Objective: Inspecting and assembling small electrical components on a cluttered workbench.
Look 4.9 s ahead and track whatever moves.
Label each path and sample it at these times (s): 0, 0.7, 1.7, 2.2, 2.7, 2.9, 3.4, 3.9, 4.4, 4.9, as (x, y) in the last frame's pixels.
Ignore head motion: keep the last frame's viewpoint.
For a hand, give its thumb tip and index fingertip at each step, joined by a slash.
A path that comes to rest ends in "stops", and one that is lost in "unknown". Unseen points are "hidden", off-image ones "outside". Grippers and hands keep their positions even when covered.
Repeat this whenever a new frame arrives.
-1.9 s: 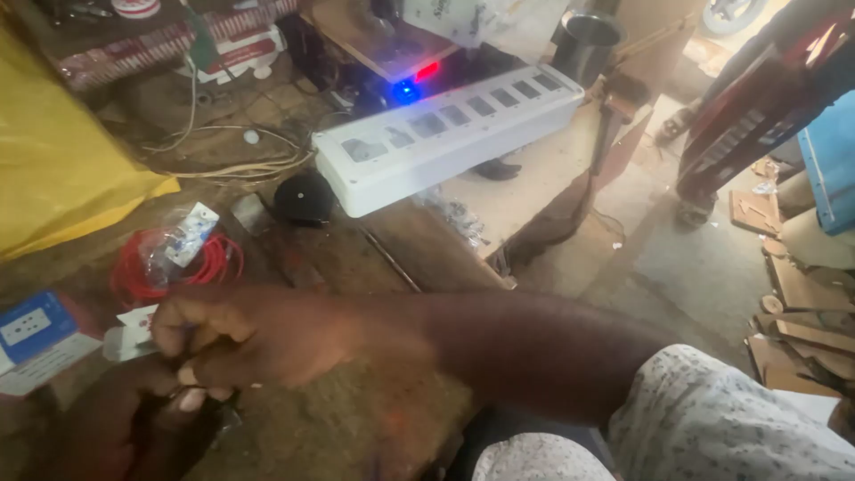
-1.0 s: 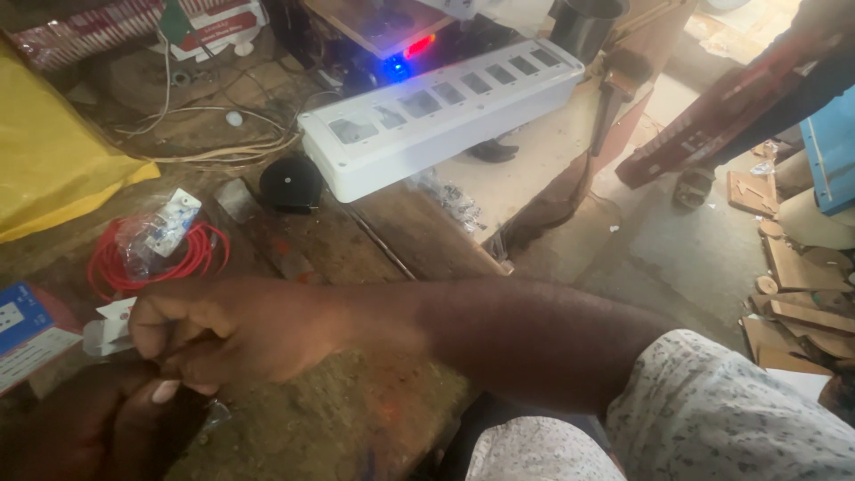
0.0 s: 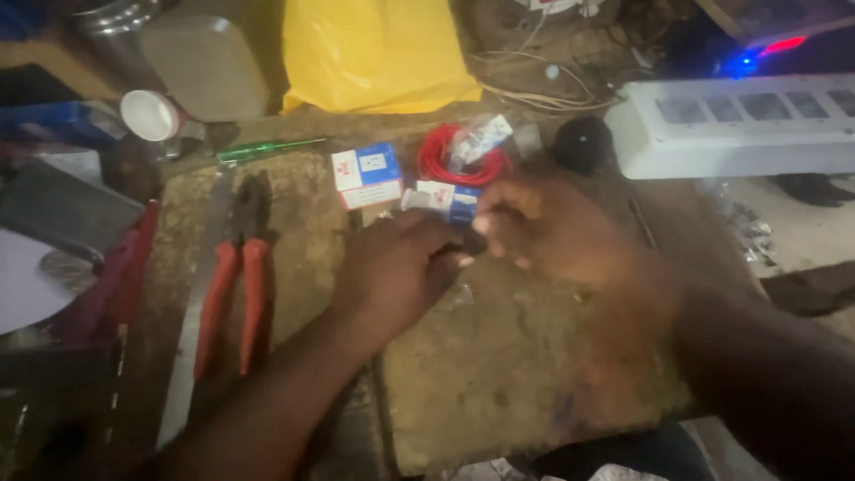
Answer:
narrow blue and white switch box: (448, 200) (448, 200) (448, 200) (448, 200) (448, 200) (448, 200) (448, 200) (448, 200) (448, 200) (465, 208)
small clear screw packet: (470, 249) (486, 248) (480, 237) (478, 233) (481, 234) (481, 236) (479, 234) (471, 258) (446, 246) (476, 252)
left hand: (465, 261)/(467, 244) (488, 247)/(487, 243) (466, 241)/(464, 226) (467, 241)/(464, 223) (462, 244)/(466, 222) (463, 240)/(462, 224) (462, 242)/(462, 228) (460, 267)/(465, 252) (440, 240)/(434, 224) (414, 209)/(415, 195)
right hand: (482, 228)/(483, 227) (489, 217)/(465, 183) (490, 225)/(478, 243) (483, 236)/(482, 241) (487, 243)/(479, 235) (485, 236)/(481, 243) (485, 227)/(483, 248) (509, 264)/(505, 256) (532, 351)/(523, 322) (496, 234)/(466, 171)

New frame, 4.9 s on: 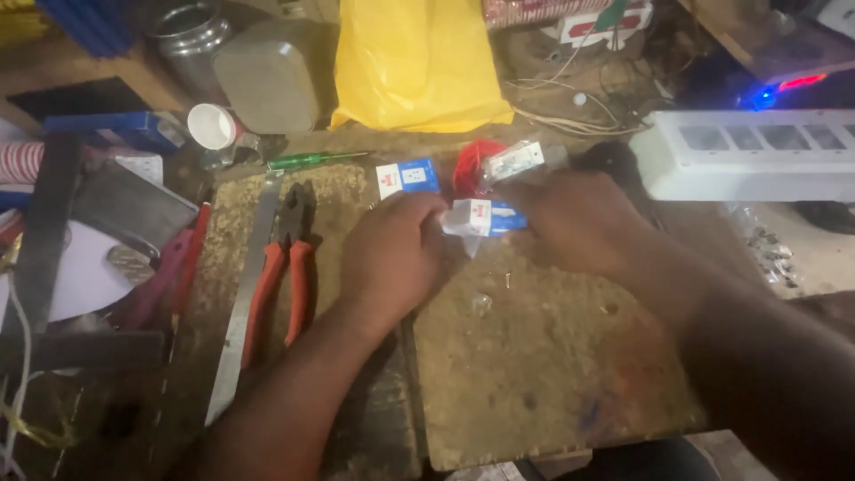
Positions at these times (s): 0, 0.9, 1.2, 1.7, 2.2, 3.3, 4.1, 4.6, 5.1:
narrow blue and white switch box: (485, 218) (477, 226) (481, 228) (482, 215) (222, 181) (241, 212) stops
blue, white and red socket box: (407, 179) (407, 179) (407, 179) (407, 179) (407, 179) (491, 218) (493, 221) (492, 242) (492, 206)
left hand: (438, 217)/(439, 206) (482, 255)/(469, 210) (485, 252)/(476, 217) (469, 239)/(464, 218) (366, 184)/(324, 127) (477, 251)/(467, 189) (478, 255)/(465, 199) (467, 265)/(460, 215) (469, 237)/(438, 224)
right hand: (512, 243)/(486, 185) (498, 240)/(483, 200) (497, 245)/(499, 222) (489, 226)/(522, 215) (495, 216)/(489, 172) (497, 249)/(473, 187) (504, 240)/(487, 180) (505, 245)/(475, 206) (488, 237)/(478, 181)

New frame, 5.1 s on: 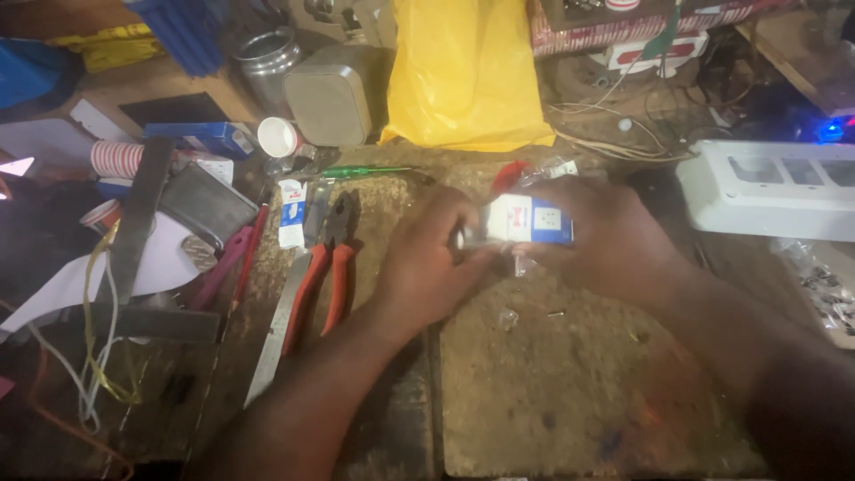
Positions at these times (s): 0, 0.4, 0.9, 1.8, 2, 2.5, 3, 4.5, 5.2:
blue, white and red socket box: (526, 222) (531, 215) (515, 211) (494, 226) (532, 172) (641, 227) stops
socket in blue-printed plastic wrap: hidden hidden hidden hidden (437, 203) (508, 235) (572, 179) hidden (572, 192)
small clear screw packet: hidden hidden hidden hidden hidden hidden hidden (454, 256) (506, 249)
left hand: (502, 251)/(472, 237) (497, 232)/(508, 250) (477, 217)/(494, 216) (575, 246)/(579, 223) (593, 246)/(594, 228) (471, 218)/(476, 215) (438, 254)/(435, 241) (433, 264)/(439, 249) (481, 268)/(486, 252)
right hand: (522, 253)/(515, 197) (531, 234)/(537, 169) (535, 227)/(526, 168) (522, 224)/(532, 183) (553, 179)/(571, 143) (530, 248)/(517, 201) (609, 159)/(620, 166) (529, 233)/(530, 193) (521, 264)/(517, 242)

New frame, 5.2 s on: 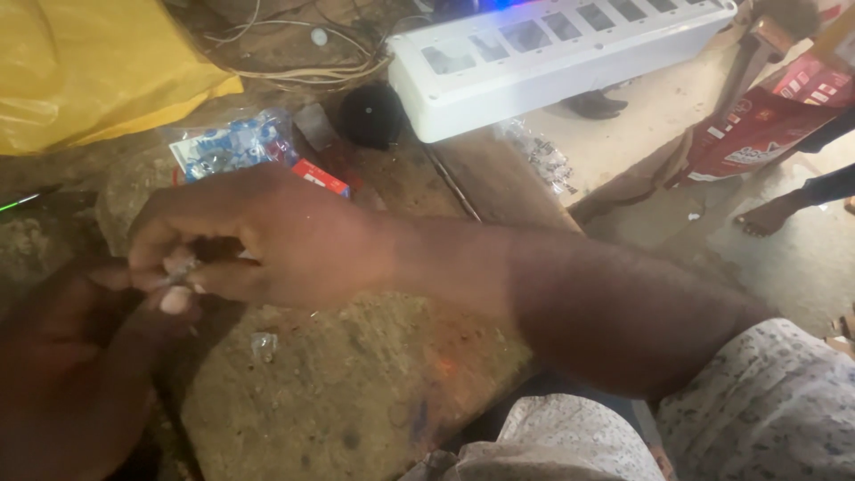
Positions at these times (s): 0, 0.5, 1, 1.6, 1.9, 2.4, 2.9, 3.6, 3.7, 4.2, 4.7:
small clear screw packet: (178, 270) (184, 276) (192, 278) (215, 289) (228, 281) (217, 280) (230, 275) (234, 289) (236, 287) (229, 280) (236, 267)
left hand: (172, 302)/(173, 275) (176, 297)/(191, 265) (186, 293)/(178, 278) (231, 291)/(186, 287) (225, 285)/(188, 288) (209, 279)/(210, 280) (219, 291)/(219, 287) (210, 294)/(205, 245) (208, 291)/(206, 249) (238, 283)/(191, 266) (198, 271)/(167, 263)
right hand: (189, 292)/(151, 271) (201, 277)/(141, 273) (190, 294)/(161, 274) (247, 291)/(200, 278) (270, 286)/(248, 274) (251, 289)/(236, 273) (249, 281)/(241, 272) (267, 286)/(245, 270) (276, 288)/(264, 281) (271, 291)/(246, 280) (252, 258)/(237, 241)

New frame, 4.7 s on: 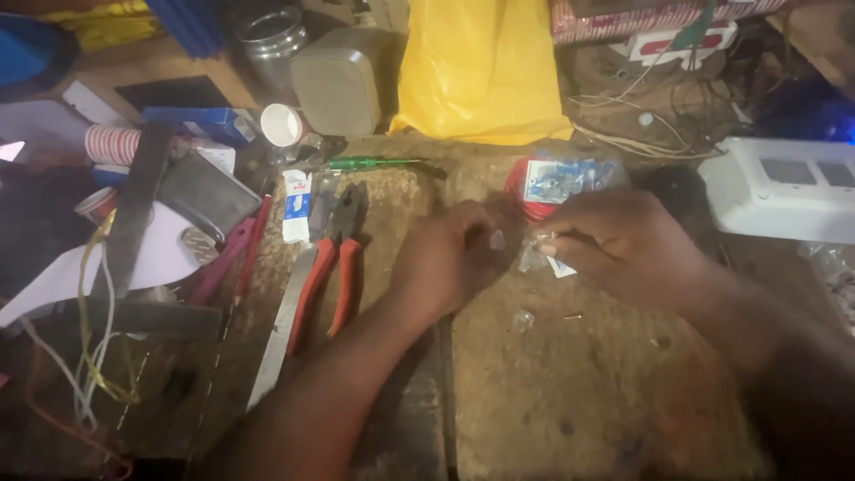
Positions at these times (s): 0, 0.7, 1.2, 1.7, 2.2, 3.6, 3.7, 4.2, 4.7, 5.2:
left hand: (508, 241)/(493, 228) (527, 250)/(531, 249) (521, 249)/(514, 246) (520, 245)/(519, 245) (520, 237)/(514, 244) (517, 246)/(522, 236) (516, 248)/(515, 246) (524, 243)/(526, 246) (530, 251)/(514, 253) (533, 247)/(536, 245)
right hand: (550, 249)/(544, 233) (540, 233)/(525, 210) (536, 249)/(521, 215) (540, 244)/(529, 241) (539, 251)/(528, 244) (539, 244)/(533, 240) (540, 246)/(533, 241) (538, 250)/(537, 243) (530, 256)/(536, 246) (542, 259)/(543, 252)

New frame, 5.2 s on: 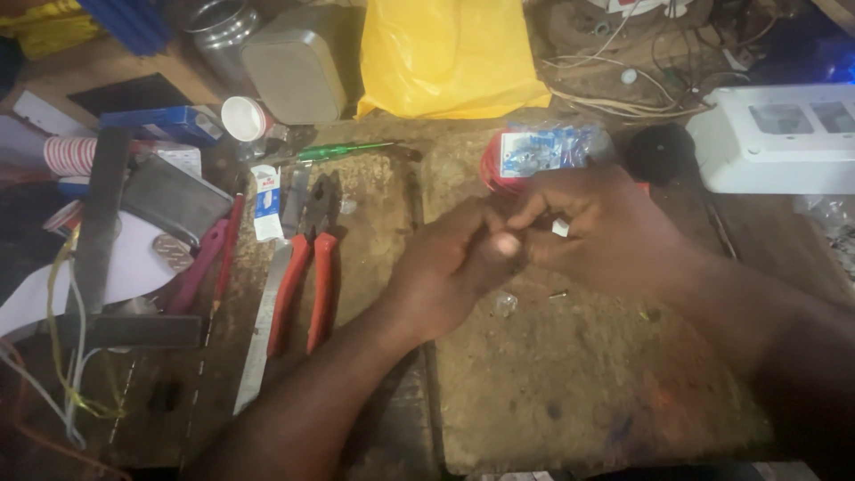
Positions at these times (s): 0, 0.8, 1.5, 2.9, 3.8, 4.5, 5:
small metal screw: hidden hidden (523, 245) (511, 242) (512, 244) (524, 254) (533, 260)
left hand: (507, 231)/(514, 227) (519, 280)/(517, 256) (508, 259)/(508, 248) (515, 260)/(502, 249) (509, 258)/(505, 250) (512, 255)/(511, 254) (519, 274)/(518, 255)
right hand: (522, 242)/(522, 234) (536, 268)/(527, 259) (522, 259)/(516, 242) (517, 259)/(526, 242) (519, 270)/(524, 244) (532, 257)/(533, 242) (541, 258)/(534, 243)

